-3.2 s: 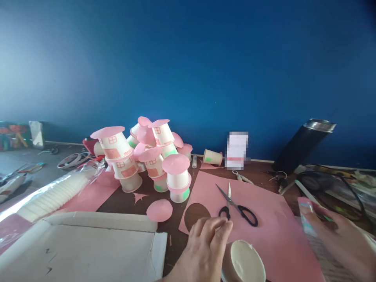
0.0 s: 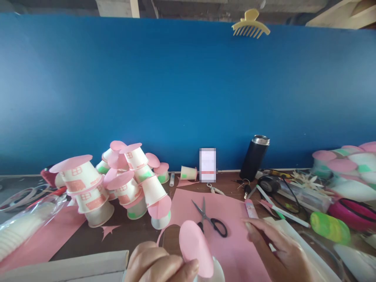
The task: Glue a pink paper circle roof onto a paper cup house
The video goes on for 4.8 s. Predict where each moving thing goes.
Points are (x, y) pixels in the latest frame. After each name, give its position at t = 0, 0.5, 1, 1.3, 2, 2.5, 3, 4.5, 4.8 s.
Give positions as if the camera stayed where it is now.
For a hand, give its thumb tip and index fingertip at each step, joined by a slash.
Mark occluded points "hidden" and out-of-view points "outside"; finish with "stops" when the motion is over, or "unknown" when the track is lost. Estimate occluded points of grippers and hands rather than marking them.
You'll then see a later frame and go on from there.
pink paper circle roof: hidden hidden (222, 261) (220, 254) outside (213, 267) (212, 259) (213, 278) (213, 279)
right hand: (249, 227)/(244, 226) (236, 237)/(226, 245) (239, 240)/(231, 244) (242, 240)/(230, 237) (232, 250)/(221, 246) (233, 237)/(224, 234) (230, 241)/(238, 269) (222, 249)/(238, 271) (222, 250)/(238, 270)

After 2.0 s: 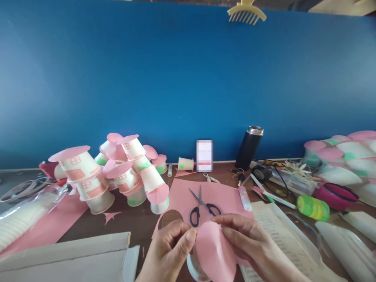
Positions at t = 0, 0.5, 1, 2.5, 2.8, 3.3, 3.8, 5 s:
pink paper circle roof: (216, 251) (206, 240) (205, 234) (206, 250) stops
left hand: (196, 226)/(190, 249) (192, 224)/(184, 235) (193, 229)/(184, 239) (199, 252)/(190, 260) stops
right hand: (223, 226)/(214, 224) (225, 215)/(217, 214) (221, 219)/(228, 241) (215, 226)/(229, 243) (215, 227)/(228, 243) (213, 228)/(228, 244) (212, 230)/(226, 245) (209, 245)/(209, 230)

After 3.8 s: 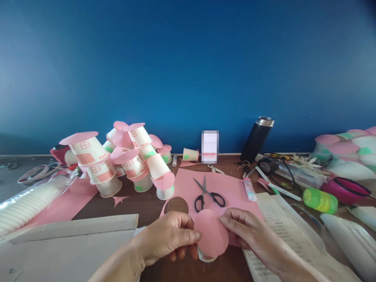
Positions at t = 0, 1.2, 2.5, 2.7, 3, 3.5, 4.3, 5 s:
left hand: (205, 234)/(196, 239) (205, 235)/(197, 239) (209, 243)/(198, 242) (209, 244)/(199, 242) (208, 242)/(200, 242) (216, 243)/(202, 241) (205, 214)/(195, 236) (194, 206)/(197, 205)
right hand: (218, 215)/(231, 229) (215, 228)/(214, 216) (213, 241)/(210, 217) (212, 239)/(209, 218) (210, 234)/(208, 216) (209, 235)/(210, 216) (215, 215)/(210, 216) (227, 212)/(218, 199)

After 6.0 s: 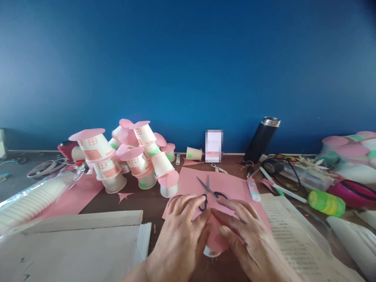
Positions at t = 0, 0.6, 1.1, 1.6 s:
left hand: (207, 221)/(214, 211) (204, 233)/(212, 213) (200, 233)/(204, 215) (205, 261)/(192, 203)
right hand: (222, 227)/(212, 210) (228, 248)/(221, 211) (235, 244)/(225, 210) (230, 253)/(233, 199)

